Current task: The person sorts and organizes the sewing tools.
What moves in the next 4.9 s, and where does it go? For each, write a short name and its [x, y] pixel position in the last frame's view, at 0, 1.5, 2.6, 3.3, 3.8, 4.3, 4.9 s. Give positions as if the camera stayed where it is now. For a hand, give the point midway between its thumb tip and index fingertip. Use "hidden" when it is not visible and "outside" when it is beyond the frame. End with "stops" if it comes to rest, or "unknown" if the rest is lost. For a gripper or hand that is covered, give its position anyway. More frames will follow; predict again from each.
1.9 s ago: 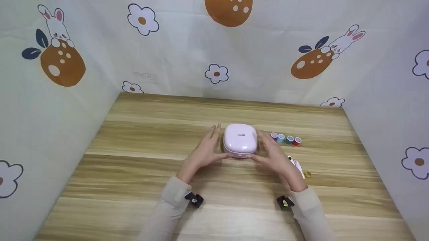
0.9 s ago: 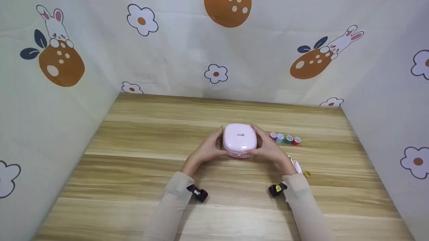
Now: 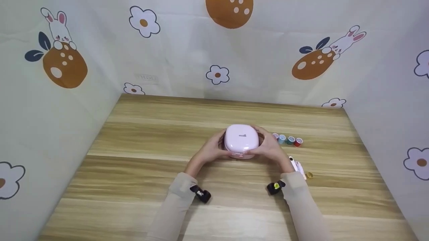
right hand: [245, 141] [244, 141] [244, 139] [245, 132] [248, 127] [250, 120] [249, 115]

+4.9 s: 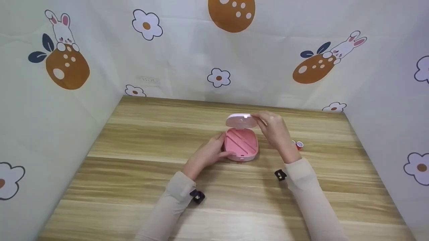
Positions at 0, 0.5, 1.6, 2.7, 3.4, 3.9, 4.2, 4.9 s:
right hand: [250, 119] [251, 113] [249, 109] [248, 132] [241, 145] [240, 146] [240, 145] [245, 142]

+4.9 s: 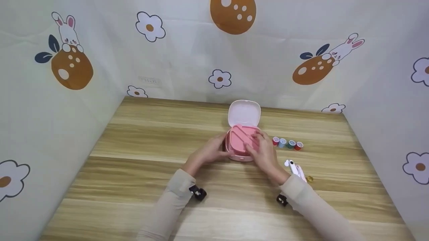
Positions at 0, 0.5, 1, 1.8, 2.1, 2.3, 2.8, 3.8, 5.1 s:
pink insert tray: [245, 139] [253, 135] [263, 133] [277, 130] [283, 128] [287, 127] [294, 128] [305, 130] [307, 135]
right hand: [246, 142] [253, 138] [262, 137] [278, 133] [284, 131] [288, 130] [296, 131] [307, 133] [308, 137]

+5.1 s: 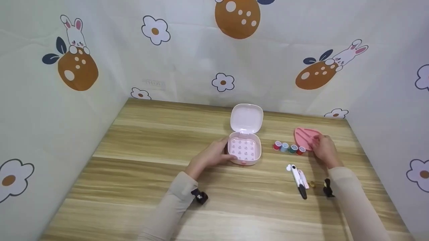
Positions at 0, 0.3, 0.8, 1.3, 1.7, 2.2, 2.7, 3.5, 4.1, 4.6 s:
red thread spool: [301, 151] [301, 151] [301, 151] [301, 151] [301, 151] [301, 151] [301, 150] [302, 148] [302, 142] [296, 136]
right hand: [311, 141] [310, 141] [312, 141] [312, 143] [306, 147] [302, 151] [301, 151] [303, 149] [303, 144] [296, 137]

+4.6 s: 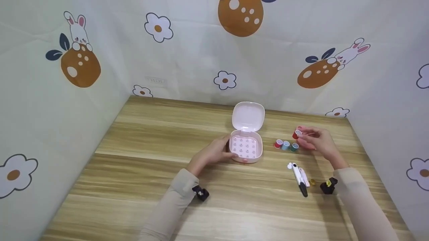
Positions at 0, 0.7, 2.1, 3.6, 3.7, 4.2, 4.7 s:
red thread spool: [297, 135] [286, 131] [269, 132] [256, 136] [255, 137] stops
right hand: [298, 135] [285, 132] [268, 133] [255, 137] [255, 137] [253, 139] [251, 139]

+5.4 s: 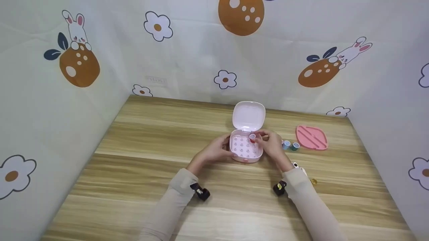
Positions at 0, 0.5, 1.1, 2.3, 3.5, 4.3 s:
right hand: [251, 138] [252, 139] [254, 140] [259, 139] [278, 138] [291, 139]

